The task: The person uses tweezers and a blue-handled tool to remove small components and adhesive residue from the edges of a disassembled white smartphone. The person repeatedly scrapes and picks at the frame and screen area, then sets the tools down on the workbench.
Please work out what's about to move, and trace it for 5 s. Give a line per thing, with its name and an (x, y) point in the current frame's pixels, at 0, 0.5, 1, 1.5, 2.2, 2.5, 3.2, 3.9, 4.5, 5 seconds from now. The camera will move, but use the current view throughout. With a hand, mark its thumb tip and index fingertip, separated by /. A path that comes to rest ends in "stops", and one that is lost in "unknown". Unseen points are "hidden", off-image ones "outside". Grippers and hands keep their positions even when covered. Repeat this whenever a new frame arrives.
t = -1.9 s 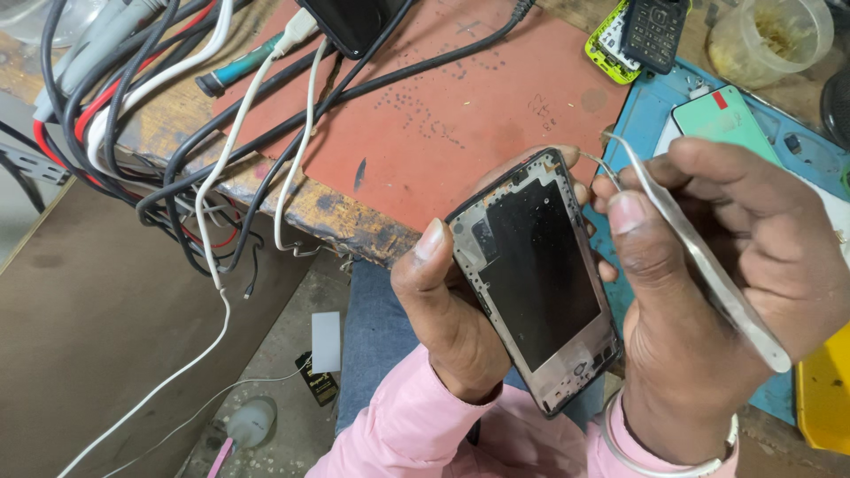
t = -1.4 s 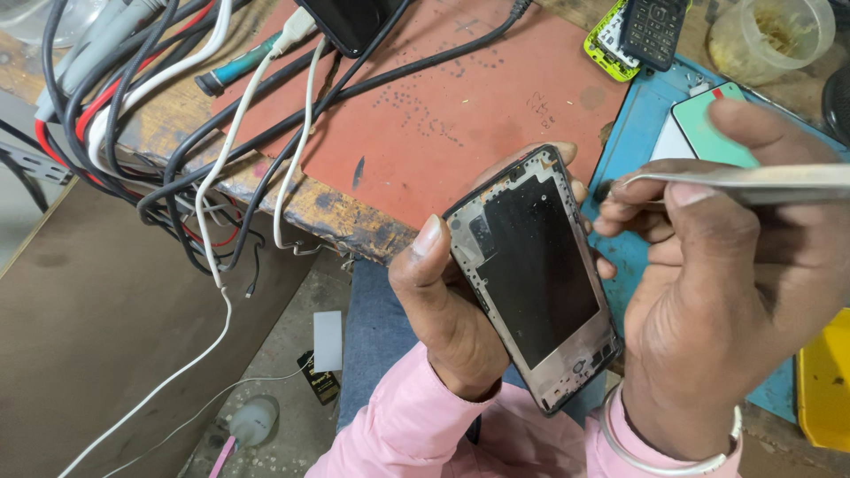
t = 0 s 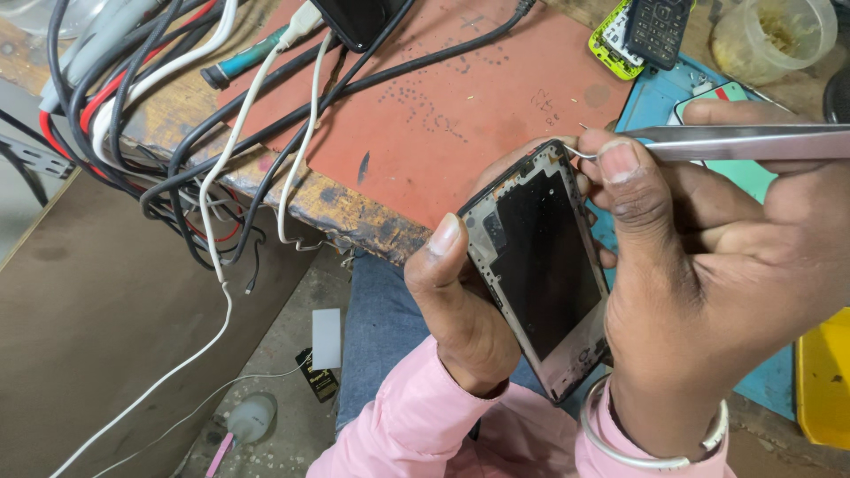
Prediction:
curved metal tweezers: (724, 142) (721, 154) (726, 155) (728, 164) (715, 155) (713, 161) (723, 171) (717, 181) (711, 195) (711, 196)
left hand: (439, 219)/(548, 177) (434, 216)/(550, 172) (436, 216)/(547, 175) (439, 229)/(557, 194) (441, 218)/(549, 180) (441, 219)/(549, 182) (438, 226)/(558, 194) (433, 220)/(552, 185) (434, 222)/(548, 185) (433, 227)/(538, 192)
right hand: (622, 148)/(689, 141) (611, 163)/(702, 124) (605, 167)/(661, 152) (632, 208)/(715, 161) (617, 163)/(709, 135) (614, 160)/(669, 149) (624, 183)/(692, 162) (626, 188)/(709, 159) (617, 227)/(696, 186) (615, 223)/(690, 192)

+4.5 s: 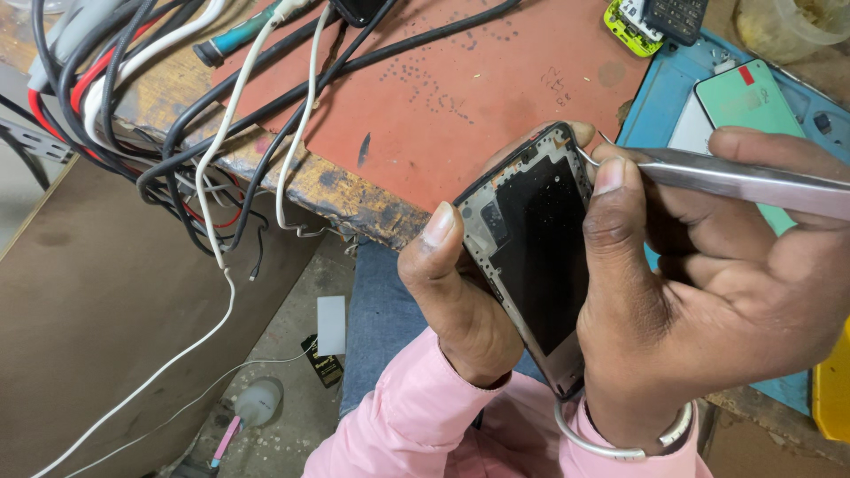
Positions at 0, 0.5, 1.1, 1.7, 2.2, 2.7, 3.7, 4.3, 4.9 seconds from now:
disassembled smartphone frame: (546, 258) (545, 256) (543, 257) (540, 256) (543, 256) (538, 256) stops
curved metal tweezers: (728, 178) (729, 179) (736, 191) (733, 200) (724, 207) (725, 197) (711, 195) (709, 194) (719, 197)
left hand: (428, 207)/(551, 169) (427, 212)/(540, 176) (421, 212)/(539, 180) (417, 211)/(536, 176) (421, 215)/(531, 170) (410, 209)/(538, 167) (396, 213)/(531, 175) (391, 214)/(526, 163) (406, 218)/(535, 173)
right hand: (623, 213)/(712, 168) (620, 209)/(704, 174) (618, 204)/(714, 183) (612, 197)/(702, 173) (595, 164)/(612, 157) (609, 200)/(712, 182) (604, 198)/(695, 174) (596, 181)/(681, 161) (601, 191)/(692, 164)

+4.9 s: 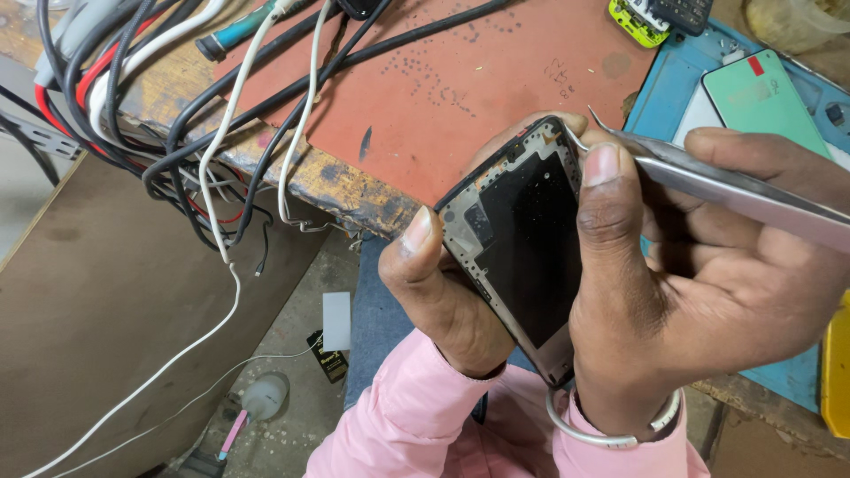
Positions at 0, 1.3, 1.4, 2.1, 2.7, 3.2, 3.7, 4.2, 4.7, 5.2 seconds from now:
disassembled smartphone frame: (534, 248) (538, 242) (539, 243) (538, 241) (524, 288) (487, 218) (535, 226) (521, 232) (526, 230) (528, 232)
curved metal tweezers: (724, 186) (718, 91) (721, 90) (729, 111) (745, 168) (739, 162) (644, 185) (587, 177) (584, 111) (591, 84)
left hand: (405, 209)/(537, 164) (424, 202)/(567, 157) (425, 204)/(567, 157) (420, 169)/(557, 149) (426, 216)/(535, 187) (472, 193)/(513, 174) (577, 326)/(446, 169) (510, 292)/(506, 209) (535, 288)/(526, 207) (540, 290)/(532, 210)
right hand: (603, 181)/(696, 153) (636, 121)/(634, 134) (639, 121)/(630, 139) (667, 138)/(659, 139) (672, 151)/(706, 121) (666, 148)/(674, 138) (612, 166)/(610, 131) (533, 176)/(546, 128) (504, 114)/(499, 90) (487, 96)/(498, 85)

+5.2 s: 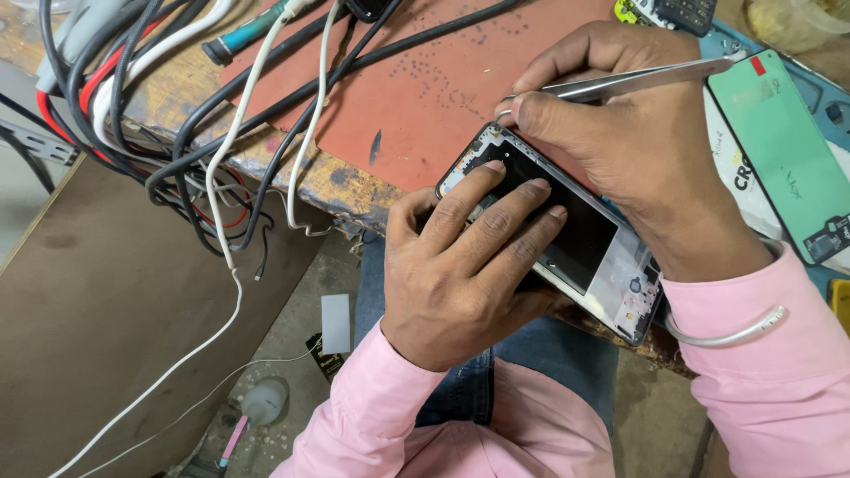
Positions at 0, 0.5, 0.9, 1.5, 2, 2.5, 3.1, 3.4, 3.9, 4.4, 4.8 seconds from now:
curved metal tweezers: (619, 84) (616, 87) (626, 87) (626, 90) (627, 88) (644, 98) (637, 98) (650, 106) (660, 115) (630, 92) (625, 97)
right hand: (512, 97)/(524, 85) (521, 105)/(533, 98) (525, 99)/(532, 93) (537, 106)/(545, 101) (523, 97)/(540, 95) (542, 110)/(554, 108) (535, 111)/(547, 110) (546, 118)/(560, 120) (550, 122)/(563, 120) (520, 98)/(531, 98) (524, 105)/(532, 105)

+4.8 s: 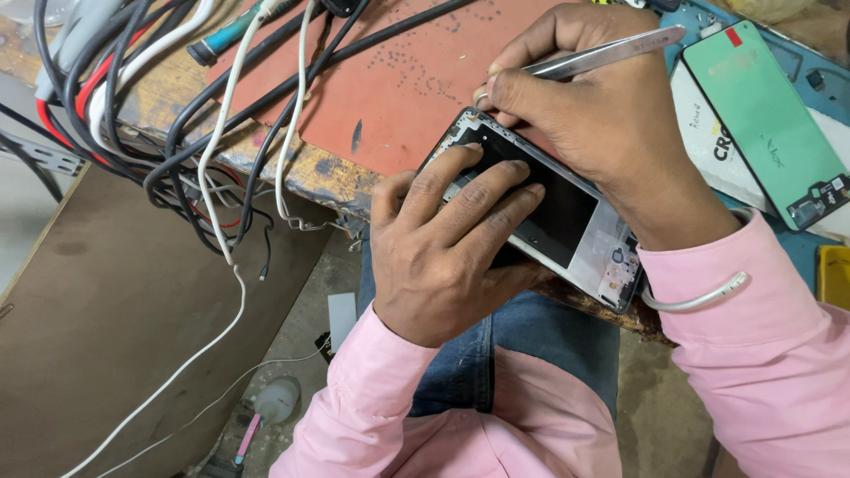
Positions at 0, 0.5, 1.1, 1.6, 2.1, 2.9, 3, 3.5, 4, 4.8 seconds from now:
curved metal tweezers: (584, 60) (582, 61) (582, 64) (587, 64) (582, 60) (582, 67) (586, 67) (592, 76) (611, 95) (654, 100)
right hand: (490, 75)/(498, 75) (486, 73)/(490, 72) (496, 90)/(505, 87) (494, 84)/(504, 81) (490, 85)/(497, 79) (491, 91)/(500, 87) (493, 91)/(502, 87) (500, 104)/(510, 94) (517, 124)/(528, 111) (552, 136)/(555, 124)

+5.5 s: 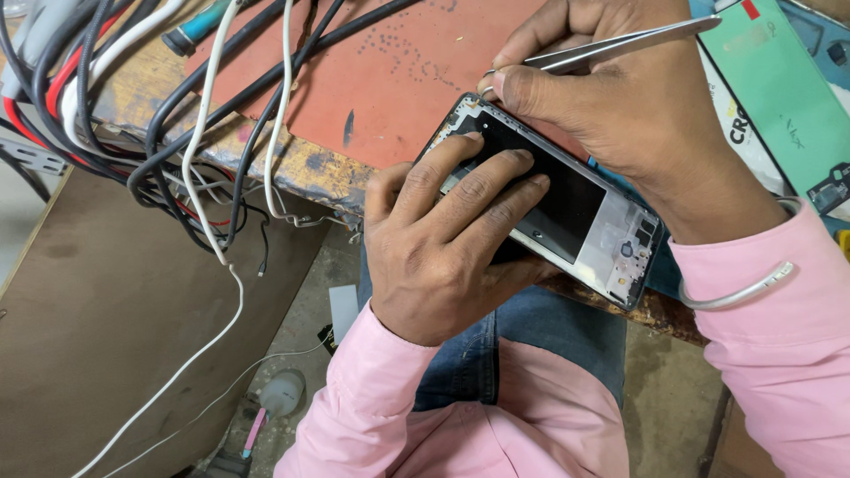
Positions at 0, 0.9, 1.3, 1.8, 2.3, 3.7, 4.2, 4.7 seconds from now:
disassembled smartphone frame: (541, 200) (541, 208) (543, 213) (541, 215) (538, 222) stops
curved metal tweezers: (600, 49) (652, 91) (659, 98) (688, 128) (614, 81) (598, 71) (582, 54) (607, 67)
left hand: (553, 261)/(541, 178) (552, 262)/(540, 186) (549, 263)/(544, 191) (545, 266)/(541, 194) (543, 275)/(540, 201) (544, 276)/(533, 203) stops
right hand: (492, 78)/(506, 67) (547, 115)/(560, 104) (536, 118)/(550, 107) (570, 143)/(576, 132) (518, 121)/(531, 103) (493, 105)/(509, 91) (501, 94)/(504, 89) (514, 104)/(517, 99)

